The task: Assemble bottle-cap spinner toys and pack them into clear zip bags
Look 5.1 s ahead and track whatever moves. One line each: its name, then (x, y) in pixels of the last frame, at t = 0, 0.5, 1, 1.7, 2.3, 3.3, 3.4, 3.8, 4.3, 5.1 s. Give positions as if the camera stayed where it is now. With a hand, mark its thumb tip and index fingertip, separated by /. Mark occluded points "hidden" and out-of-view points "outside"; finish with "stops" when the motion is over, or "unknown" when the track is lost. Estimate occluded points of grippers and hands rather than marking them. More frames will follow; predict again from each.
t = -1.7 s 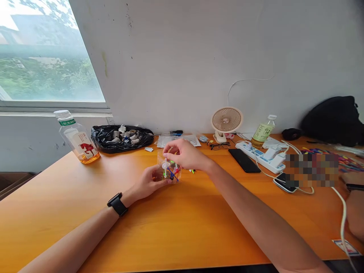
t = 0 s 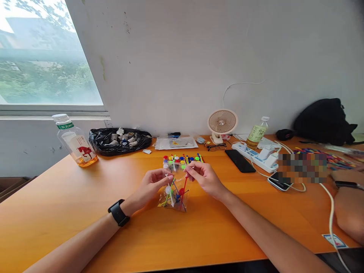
clear zip bag of spinner toys: (173, 193) (176, 196) (177, 199) (176, 199) (176, 203) (176, 197) (177, 196) (174, 195) stops
assembled white spinner toy: (168, 190) (169, 196) (170, 198) (170, 199) (169, 203) (168, 196) (169, 195) (167, 194) stops
left hand: (175, 178)/(174, 181) (171, 175)/(170, 173) (166, 175)/(168, 174) (169, 176)/(167, 172) (173, 178)/(173, 181) (168, 176)/(167, 173) (167, 175)/(168, 173) (167, 176)/(167, 174) (168, 176)/(168, 170) (167, 175)/(167, 173)
right hand: (186, 168)/(185, 173) (186, 168)/(185, 172) (187, 173)/(184, 173) (181, 176)/(183, 176) (180, 178)/(182, 182) (187, 175)/(182, 173) (188, 174)/(182, 172) (188, 173)/(182, 171) (183, 173)/(182, 175) (185, 174)/(180, 172)

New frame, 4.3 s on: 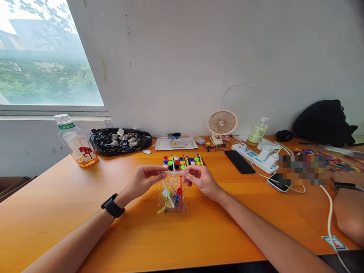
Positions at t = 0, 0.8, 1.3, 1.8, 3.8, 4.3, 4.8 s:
clear zip bag of spinner toys: (172, 193) (173, 193) (171, 192) (172, 197) hidden (109, 169) (109, 169)
left hand: (167, 176)/(168, 170) (167, 175)/(166, 173) (166, 175)/(167, 174) (174, 181)/(176, 176) (121, 175)/(125, 164) (140, 181)/(145, 164) (171, 169)/(173, 156)
right hand: (183, 174)/(181, 176) (185, 175)/(179, 173) (184, 175)/(179, 174) (177, 179)/(176, 184) unknown

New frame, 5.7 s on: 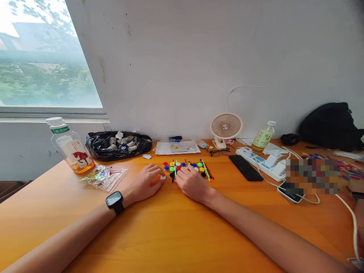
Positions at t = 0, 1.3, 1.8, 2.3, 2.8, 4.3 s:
white round cap: (163, 177) (187, 198) stops
left hand: (163, 179)/(166, 178) (187, 201)/(190, 194) (185, 199)/(187, 197) (185, 204)/(186, 203) (185, 206)/(188, 200) (170, 183)/(175, 178)
right hand: (178, 180)/(180, 181) (195, 188)/(199, 193) (194, 192)/(198, 195) (193, 194)/(197, 196) (196, 183)/(196, 186) (203, 172)/(209, 194)

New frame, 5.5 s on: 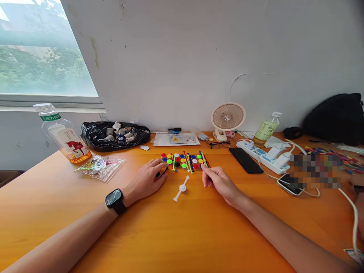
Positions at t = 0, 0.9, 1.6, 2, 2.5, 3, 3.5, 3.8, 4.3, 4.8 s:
white plastic arrow: (183, 187) (183, 187) (183, 187) (180, 185) (196, 183) (217, 180) stops
black round cap: (158, 174) (157, 182) (158, 183) (160, 184) (175, 189) (179, 189) stops
black plastic arrow: (165, 171) hidden (160, 186) (164, 187) (180, 194) (186, 194) (186, 190) (183, 185) stops
left hand: (167, 173)/(170, 170) (161, 183)/(168, 181) (164, 167)/(155, 177) (167, 171)/(160, 182) (175, 193)/(178, 187) (177, 195)/(182, 190) (178, 192)/(185, 189) (180, 191)/(182, 180) (177, 189)/(183, 190) (180, 194)/(185, 191)
right hand: (202, 163)/(206, 187) (196, 171)/(199, 185) (191, 189)/(186, 185) (189, 200)/(178, 192) (198, 179)/(208, 187) (189, 196)/(186, 194) (192, 188)/(189, 189) (190, 184)/(187, 187) (191, 189)/(189, 193) (192, 189)/(190, 195)

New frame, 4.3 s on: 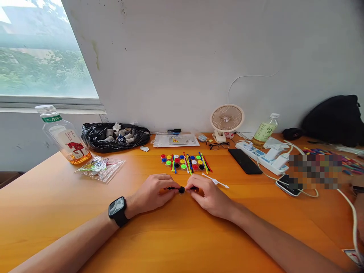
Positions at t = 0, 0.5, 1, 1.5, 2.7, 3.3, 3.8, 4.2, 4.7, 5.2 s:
green round cap: (168, 162) (168, 162) (168, 162) (168, 162) hidden hidden (154, 176) stops
green plastic arrow: (173, 163) (173, 163) (173, 163) (173, 163) (170, 165) (161, 172) (163, 169) (162, 173) (163, 173) (163, 170)
left hand: (176, 190)/(182, 190) (180, 195)/(184, 192) (182, 201)/(183, 192) (165, 170)/(169, 163) (168, 175)/(172, 175) (165, 174)/(163, 177) (162, 170)/(164, 162) (168, 175)/(172, 166) (167, 175)/(171, 169) (163, 172)/(159, 174)
right hand: (190, 190)/(188, 194) (191, 190)/(189, 196) (192, 178)/(189, 175) (203, 165)/(197, 176) (200, 168)/(195, 182) (198, 169)/(195, 184) (198, 169)/(195, 183) (198, 170)/(195, 185) (198, 170)/(194, 184) (194, 177)/(190, 181)

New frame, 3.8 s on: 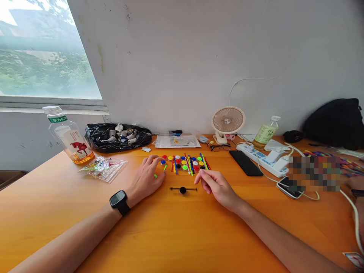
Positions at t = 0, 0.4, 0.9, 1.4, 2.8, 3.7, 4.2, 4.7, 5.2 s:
green round cap: (156, 177) (156, 177) (156, 177) (156, 178) (159, 181) (179, 186) (181, 186) (183, 187) (183, 188)
green plastic arrow: (164, 169) (164, 174) (164, 174) (165, 170) (168, 175) (177, 178) (181, 182) (183, 184) (190, 181)
left hand: (164, 170)/(165, 163) (170, 176)/(173, 167) (169, 175)/(173, 169) (165, 172)/(161, 174) (170, 177)/(166, 179) (176, 188)/(182, 187) (172, 182)/(177, 180) (180, 190)/(182, 188) (181, 189)/(185, 175)
right hand: (200, 170)/(196, 184) (200, 171)/(197, 185) (200, 170)/(196, 184) (196, 177)/(191, 181) (189, 199)/(189, 197) (191, 199)/(181, 187) (193, 195)/(189, 195) (193, 191)/(185, 187) (195, 182)/(192, 186)

